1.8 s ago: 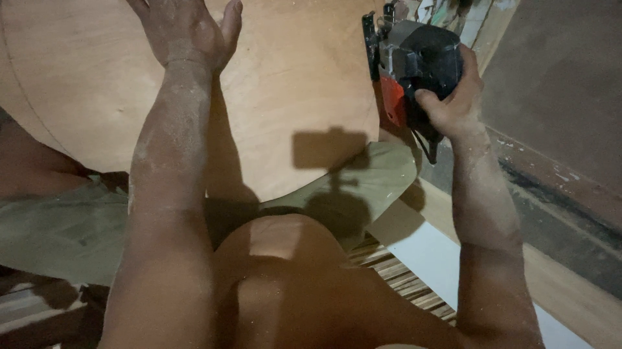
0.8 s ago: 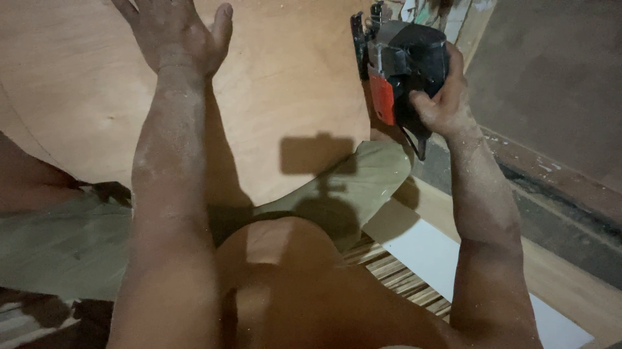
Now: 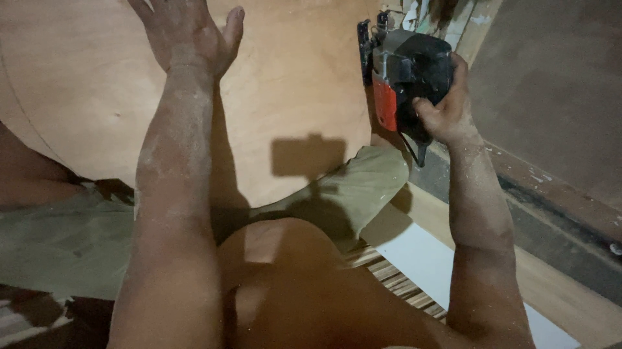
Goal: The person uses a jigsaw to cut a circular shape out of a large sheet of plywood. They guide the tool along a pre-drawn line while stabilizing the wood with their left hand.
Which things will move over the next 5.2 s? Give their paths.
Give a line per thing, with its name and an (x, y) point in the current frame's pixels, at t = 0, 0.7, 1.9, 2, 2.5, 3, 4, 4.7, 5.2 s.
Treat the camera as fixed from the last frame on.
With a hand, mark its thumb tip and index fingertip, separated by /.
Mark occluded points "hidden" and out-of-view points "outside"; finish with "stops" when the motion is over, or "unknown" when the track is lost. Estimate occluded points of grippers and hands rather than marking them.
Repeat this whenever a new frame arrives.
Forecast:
black and red corded jigsaw: (407, 77) (408, 65) (409, 50) (409, 47) (408, 39) (407, 32) (406, 15) (405, 1) outside
plywood sheet with drawn circle: (224, 77) (222, 76) (226, 64) (226, 64) (222, 64) (223, 71) (220, 67) stops
right hand: (416, 98)/(442, 52) (416, 73)/(444, 37) (418, 51)/(445, 16) (418, 49)/(445, 14) (417, 40)/(446, 4) (417, 33)/outside (414, 15)/outside (416, 3)/outside outside

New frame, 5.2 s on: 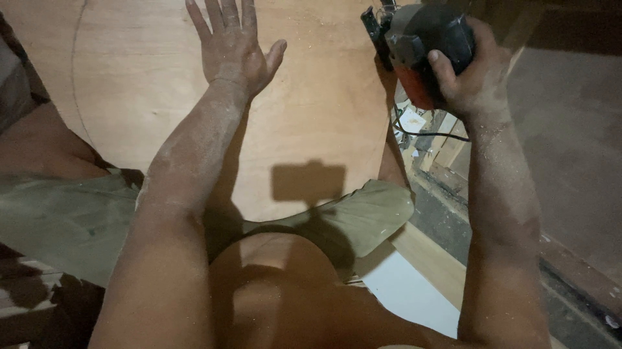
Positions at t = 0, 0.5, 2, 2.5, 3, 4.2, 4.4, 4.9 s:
black and red corded jigsaw: (426, 52) (425, 44) (416, 28) (414, 17) (410, 9) outside outside outside
plywood sheet with drawn circle: (251, 87) (251, 88) (251, 77) (245, 78) (240, 81) (236, 80) stops
right hand: (437, 55)/(461, 20) (434, 45)/(461, 10) (428, 35)/outside (426, 17)/outside (421, 11)/outside outside outside outside

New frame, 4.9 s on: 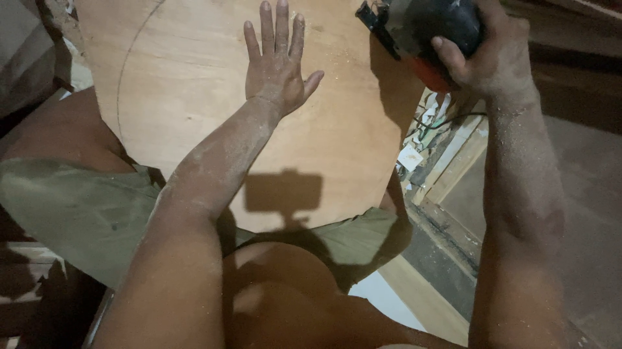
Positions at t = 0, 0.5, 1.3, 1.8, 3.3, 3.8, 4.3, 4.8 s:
black and red corded jigsaw: (429, 35) (425, 30) (419, 21) (415, 13) outside outside outside outside
plywood sheet with drawn circle: (266, 95) (265, 93) (261, 93) (257, 95) (253, 100) stops
right hand: (440, 41)/(463, 2) (437, 34)/outside (431, 26)/outside (431, 18)/outside (423, 3)/outside outside outside outside

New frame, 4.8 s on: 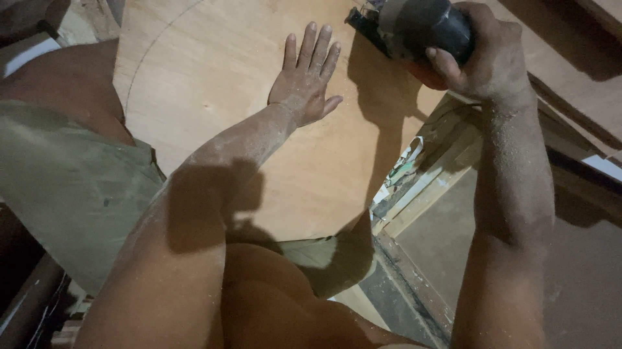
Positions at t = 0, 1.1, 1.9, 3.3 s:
black and red corded jigsaw: (420, 37) (394, 43) (390, 24) (441, 225)
plywood sheet with drawn circle: (262, 103) (257, 97) (280, 114) (271, 86)
left hand: (342, 97)/(339, 44) (337, 89)/(337, 39) (296, 60)/(278, 24) (327, 10)/outside
right hand: (435, 51)/(451, 8) (409, 25)/(437, 7) (397, 1)/outside (443, 243)/(464, 233)

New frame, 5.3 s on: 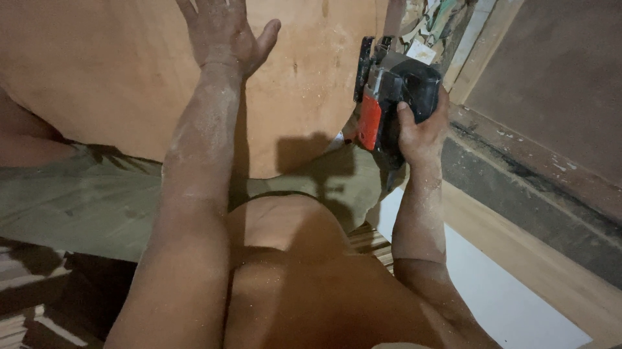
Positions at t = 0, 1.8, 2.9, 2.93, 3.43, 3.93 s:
plywood sheet with drawn circle: (180, 48) (187, 46) (171, 4) (171, 5) (190, 25) (207, 19)
left hand: (278, 20)/outside (276, 18)/outside (274, 17)/outside (274, 17)/outside (278, 20)/outside (413, 119)/(431, 89)
right hand: (404, 104)/(434, 80) (402, 115)/(434, 73) (399, 93)/(422, 70) (399, 92)/(420, 71) (395, 83)/(421, 63) (385, 147)/(427, 106)

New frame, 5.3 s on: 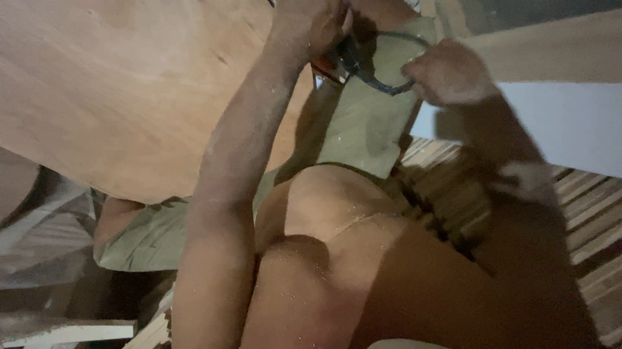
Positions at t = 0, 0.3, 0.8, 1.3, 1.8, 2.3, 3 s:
black and red corded jigsaw: (340, 47) (329, 43) outside (317, 6) (331, 18) (329, 12) (327, 9)
plywood sheet with drawn circle: (146, 73) (146, 73) (146, 73) (146, 73) (146, 73) (162, 99) (170, 100)
left hand: (350, 3)/(336, 6) (357, 8)/(346, 6) (369, 17)/outside outside outside (150, 64)/(123, 66) (161, 65)/(126, 69)
right hand: (417, 84)/(420, 80) (419, 89)/(407, 77) outside (351, 14)/outside (329, 28)/outside (324, 14)/outside (328, 8)/outside

